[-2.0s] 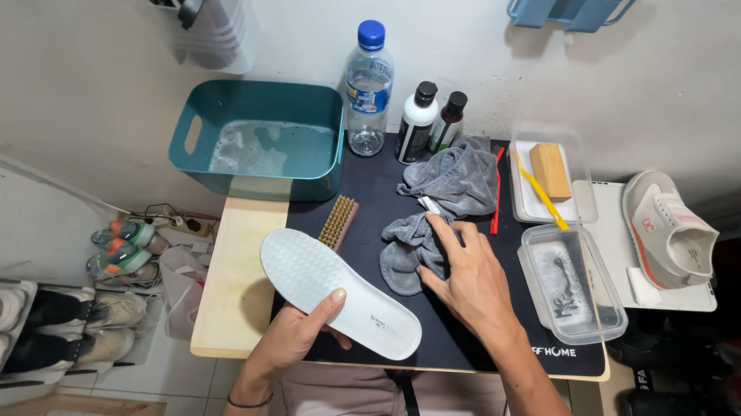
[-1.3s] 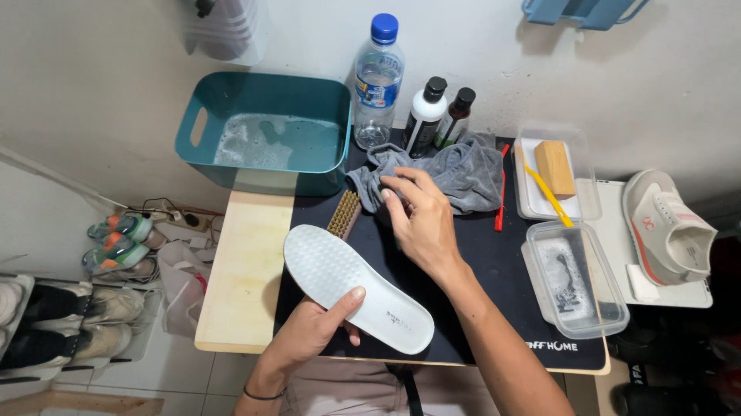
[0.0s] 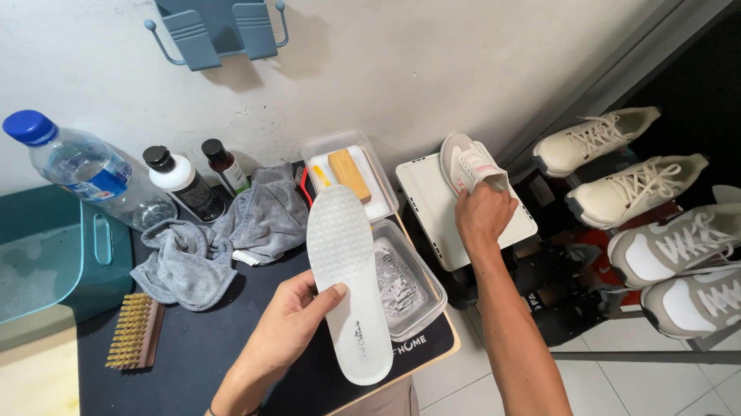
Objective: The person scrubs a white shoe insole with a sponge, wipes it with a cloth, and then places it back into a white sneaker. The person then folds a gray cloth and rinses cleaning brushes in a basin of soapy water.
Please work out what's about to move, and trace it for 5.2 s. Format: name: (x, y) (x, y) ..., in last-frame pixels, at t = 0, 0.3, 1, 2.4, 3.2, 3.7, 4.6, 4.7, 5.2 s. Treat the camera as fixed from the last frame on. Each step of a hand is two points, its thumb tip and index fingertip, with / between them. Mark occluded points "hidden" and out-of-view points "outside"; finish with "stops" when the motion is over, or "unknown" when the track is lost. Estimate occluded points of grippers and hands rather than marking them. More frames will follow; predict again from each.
white shoe insole: (348, 281) (347, 283) (150, 388) (191, 336) (322, 325) (307, 347) (272, 360) (276, 358) (262, 362)
white sneaker with orange trim: (472, 169) (479, 171) (232, 298) (121, 413) (204, 377) (194, 382) (203, 376) (209, 372) (211, 370)
left hand: (343, 286)/(359, 279) (342, 291)/(357, 285) (137, 401)/(168, 375) (167, 397)/(219, 391) (237, 374)/(203, 395) (227, 381)/(183, 387) outside/(186, 341) outside/(194, 340) (230, 407)/(198, 339)
right hand: (466, 193)/(475, 201) (474, 185)/(482, 195) (258, 326)/(295, 342) (226, 401)/(197, 290) (339, 357)/(313, 298) (296, 385)/(271, 344) (313, 348)/(314, 318) (319, 344)/(317, 324) (280, 338)/(281, 336)

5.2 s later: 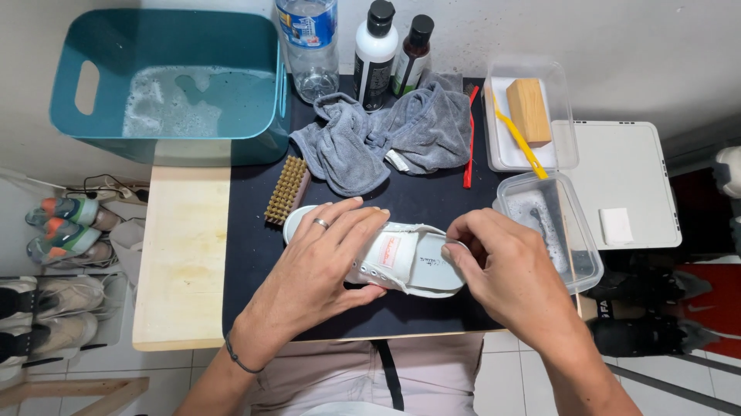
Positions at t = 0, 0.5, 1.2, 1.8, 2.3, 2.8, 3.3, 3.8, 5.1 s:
white shoe insole: (426, 263) (427, 265) (426, 267) (437, 267) (431, 274) (449, 266) (462, 269) (480, 276) (426, 264)
left hand: (383, 291)/(384, 218) (380, 292)/(380, 218) (381, 291)/(379, 219) (396, 301)/(388, 219) (397, 304)/(401, 232) (393, 298)/(392, 213) (392, 295)/(388, 207) stops
right hand: (451, 248)/(455, 247) (466, 260)/(472, 268) (454, 258)/(479, 253) (502, 254)/(502, 247) (436, 302)/(431, 253) (454, 291)/(456, 273) (447, 312)/(460, 276) (439, 280)/(450, 274) (417, 287)/(436, 274)

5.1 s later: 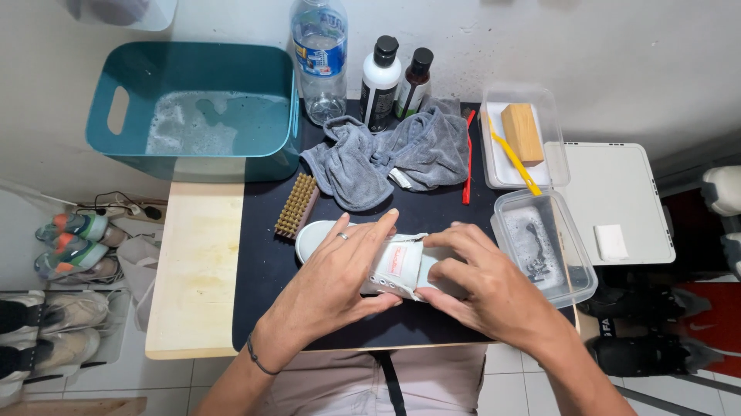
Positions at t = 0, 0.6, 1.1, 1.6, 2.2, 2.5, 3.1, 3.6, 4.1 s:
white shoe insole: (428, 270) (432, 274) (431, 277) (433, 277) (432, 279) (431, 279) (437, 279) (453, 284) hidden
left hand: (399, 304)/(395, 216) (398, 301)/(398, 221) (399, 303)/(398, 221) (400, 300)/(398, 219) (401, 300)/(399, 220) (401, 301)/(400, 221) (382, 299)/(402, 218) (389, 250)/(407, 234) (400, 248)/(422, 242)
right hand: (420, 293)/(438, 280) (460, 260)/(457, 265) (453, 262)/(458, 264) (458, 304)/(474, 316) (460, 304)/(465, 299) (462, 307)/(457, 302) (506, 286)/(482, 253) (451, 299)/(458, 244) (463, 286)/(446, 232)

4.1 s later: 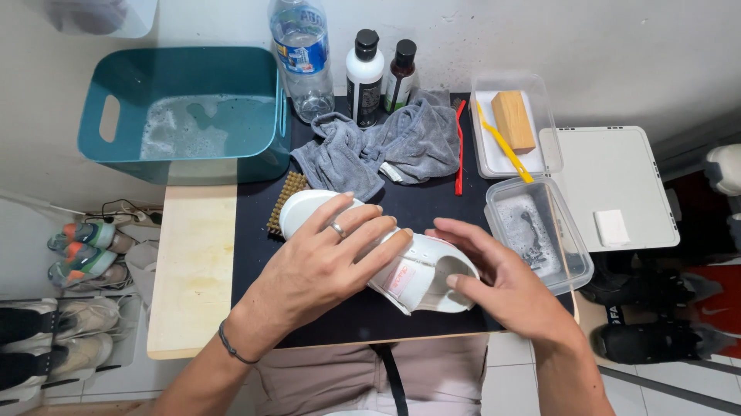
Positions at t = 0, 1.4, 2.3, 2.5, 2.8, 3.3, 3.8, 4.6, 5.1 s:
white shoe insole: hidden (440, 278) (661, 190) (618, 188) (613, 187) hidden hidden hidden hidden
white sneaker with orange trim: (384, 254) (428, 208) (665, 161) (621, 167) (616, 168) (607, 174) stops
gray cloth with white tag: (416, 141) (416, 141) (416, 141) (416, 141) (416, 141) (416, 141) (410, 129) (439, 111) (425, 163)
left hand: (382, 243)/(403, 235) (424, 265)/(379, 187) (648, 163)/(618, 138) (625, 201)/(623, 179) (621, 252)/(623, 235) (456, 236)/(463, 213) (363, 191)/(333, 131) (391, 177)/(371, 122) (303, 117)/(300, 104)
right hand: (451, 279)/(434, 225) (431, 293)/(441, 244) (621, 211)/(677, 182) (588, 210)/(634, 184) (596, 210)/(635, 184) (640, 203)/(675, 185) (402, 170)/(390, 137) (494, 58)/(509, 85) outside/(535, 29)

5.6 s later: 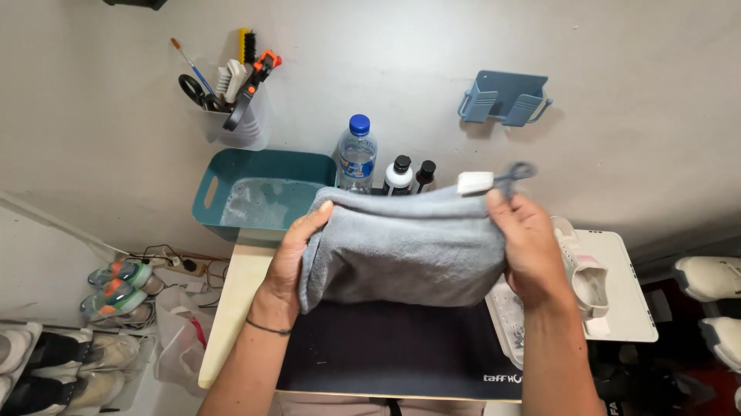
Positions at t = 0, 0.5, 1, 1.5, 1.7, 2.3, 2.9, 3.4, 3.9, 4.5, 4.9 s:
gray cloth with white tag: (408, 246) (413, 239) (401, 238) (415, 231) (416, 229) (417, 224) (420, 234) (405, 253) (415, 261) (402, 280) (413, 296)
left hand: (334, 201)/(346, 210) (359, 260)/(372, 239) (314, 217)/(309, 203) (329, 253)/(322, 204) (317, 227)/(318, 202) (307, 221)/(304, 205) (300, 227)/(293, 231) (380, 239)/(370, 241) (405, 252)/(394, 252) (373, 238)/(379, 230) (396, 297)/(379, 252)
right hand: (487, 181)/(481, 203) (469, 221)/(469, 192) (485, 236)/(517, 179) (501, 244)/(516, 196) (507, 233)/(514, 196) (523, 214)/(527, 186) (539, 221)/(540, 215) (432, 244)/(436, 246) (417, 248)/(418, 248) (439, 261)/(430, 244) (420, 287)/(426, 267)

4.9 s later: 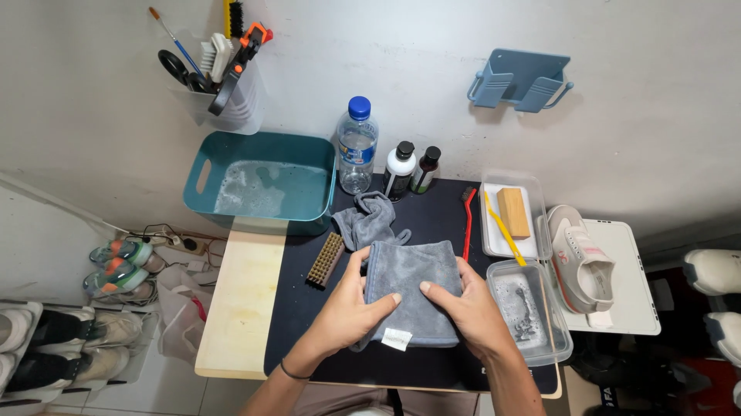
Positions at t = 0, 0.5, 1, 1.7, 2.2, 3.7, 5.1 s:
small gray cloth: (367, 222) (367, 224) (347, 220) (269, 264) (292, 290) (341, 345) (365, 356)
gray cloth with white tag: (411, 292) (478, 210) (442, 210) (430, 227) (416, 241) stops
left hand: (392, 294)/(377, 246) (382, 275)/(384, 238) (350, 213)/(348, 221) (257, 238)/(251, 233) (338, 241)/(330, 242) (404, 240)/(410, 206) (360, 353)/(355, 296)
right hand: (418, 283)/(426, 263) (485, 202)/(512, 177) (456, 206)/(475, 183) (449, 224)/(458, 201) (395, 258)/(372, 259) (399, 202)/(418, 196) (405, 354)/(420, 304)

